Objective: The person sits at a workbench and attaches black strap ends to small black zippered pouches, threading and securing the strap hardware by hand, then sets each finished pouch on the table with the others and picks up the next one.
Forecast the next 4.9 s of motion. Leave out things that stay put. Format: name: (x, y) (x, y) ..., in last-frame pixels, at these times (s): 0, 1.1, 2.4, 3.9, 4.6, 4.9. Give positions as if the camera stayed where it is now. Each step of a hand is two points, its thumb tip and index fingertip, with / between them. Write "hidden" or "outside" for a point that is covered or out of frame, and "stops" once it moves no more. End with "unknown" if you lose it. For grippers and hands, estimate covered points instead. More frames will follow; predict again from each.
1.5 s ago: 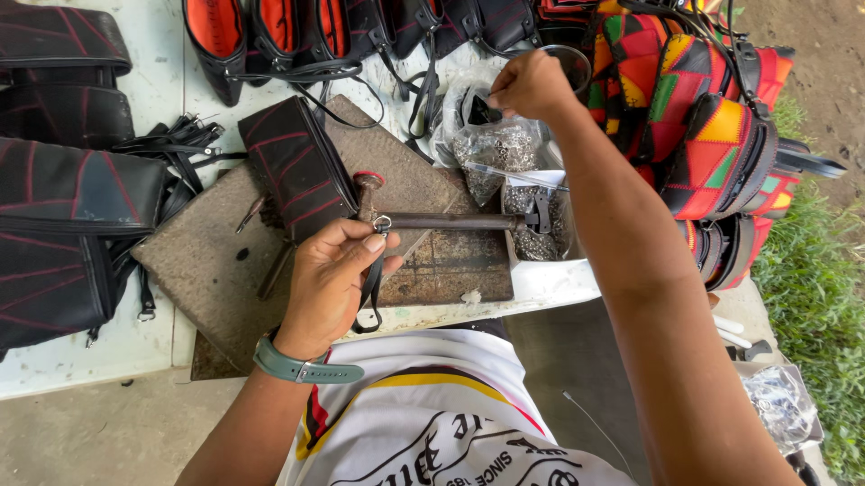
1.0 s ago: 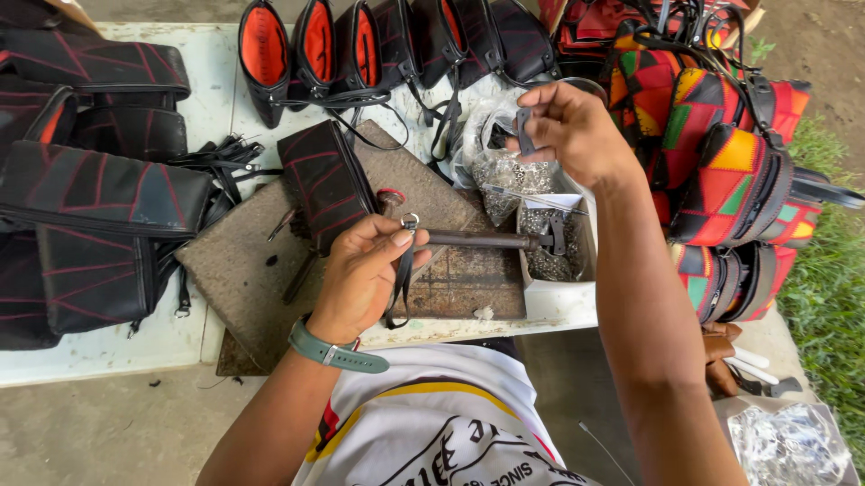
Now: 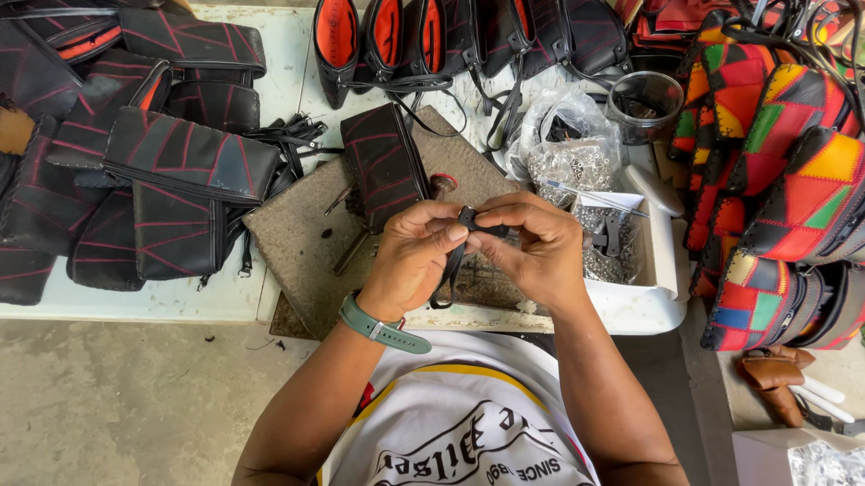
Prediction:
black wrist strap with metal ring: (449, 273) (472, 297) (483, 299) (427, 293) stops
small black leather tab: (484, 224) (502, 289) (510, 255) (517, 260) stops
left hand: (457, 231)/(462, 211) (463, 301)/(469, 284) (495, 247)/(486, 233) (511, 253)/(505, 231) (507, 255)/(501, 232) (504, 255)/(498, 233)
right hand: (475, 240)/(479, 225) (481, 295)/(497, 297) (522, 281)/(535, 254) (539, 265)/(544, 232) (541, 259)/(548, 230) (541, 258)/(548, 230)

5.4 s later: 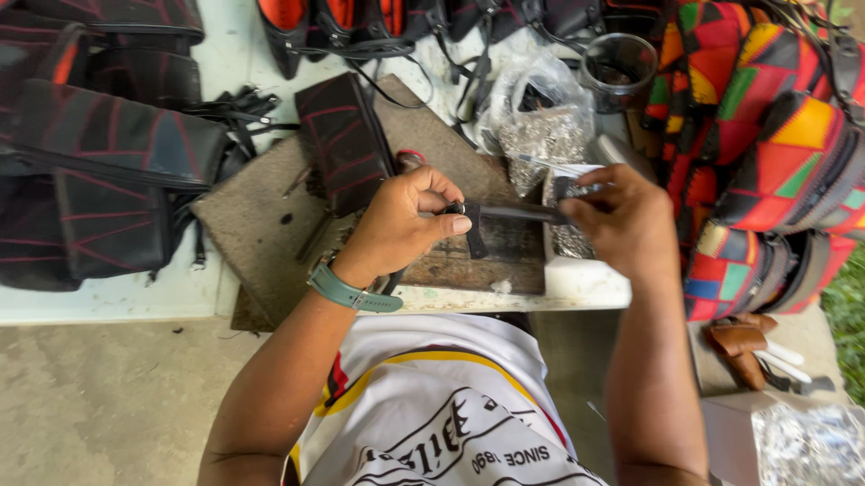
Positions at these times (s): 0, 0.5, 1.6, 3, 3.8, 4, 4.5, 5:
black wrist strap with metal ring: (392, 281) (379, 299) (401, 292) (347, 318) (390, 316) (427, 285) (438, 267) (423, 299)
small black leather tab: (474, 232) (456, 233) (468, 228) (415, 269) (429, 269) (438, 281) (452, 267) (447, 265)
left hand: (462, 226)/(453, 207) (446, 233)/(436, 208) (437, 236)/(445, 217) (402, 292)/(400, 270) (418, 285)/(421, 262) (421, 301)/(420, 278) (433, 281)/(432, 255) (420, 276)/(419, 246)
right hand: (563, 208)/(578, 188) (556, 201)/(574, 179) (467, 233)/(472, 224) (413, 277)/(432, 274) (433, 281)/(443, 275) (437, 291)/(451, 288) (457, 286)/(461, 278) (458, 284)/(464, 275)

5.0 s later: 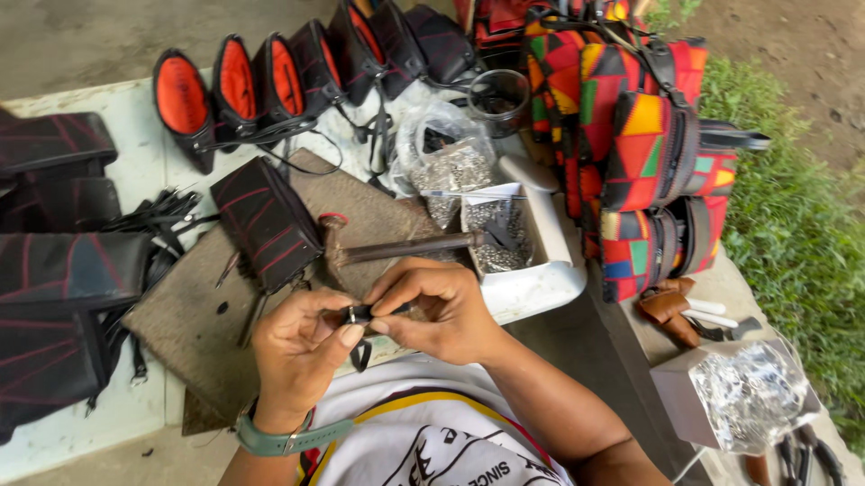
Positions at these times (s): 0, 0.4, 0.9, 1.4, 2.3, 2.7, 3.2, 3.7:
black wrist strap with metal ring: (359, 350) (350, 358) (354, 363) (358, 343) (352, 325) (389, 344) (400, 338) (352, 343)
small black leather tab: (370, 312) (340, 313) (341, 313) (370, 288) (377, 312) (417, 292) (423, 283) (319, 281)
black zippered pouch with red stitching: (266, 223) (266, 223) (266, 223) (266, 223) (266, 223) (256, 209) (252, 199) (217, 255)
left hand: (352, 329)/(345, 301) (335, 327)/(326, 300) (338, 333)/(332, 304) (366, 302)/(363, 277) (380, 311)/(368, 287) (327, 243)/(321, 238) (315, 242)/(320, 236) (236, 259)/(226, 258)
right hand: (379, 328)/(381, 318) (370, 336)/(368, 320) (381, 334)/(377, 314) (385, 310)/(391, 280) (384, 335)/(381, 302) (423, 294)/(418, 287) (423, 293)/(417, 285) (322, 289)/(319, 287)

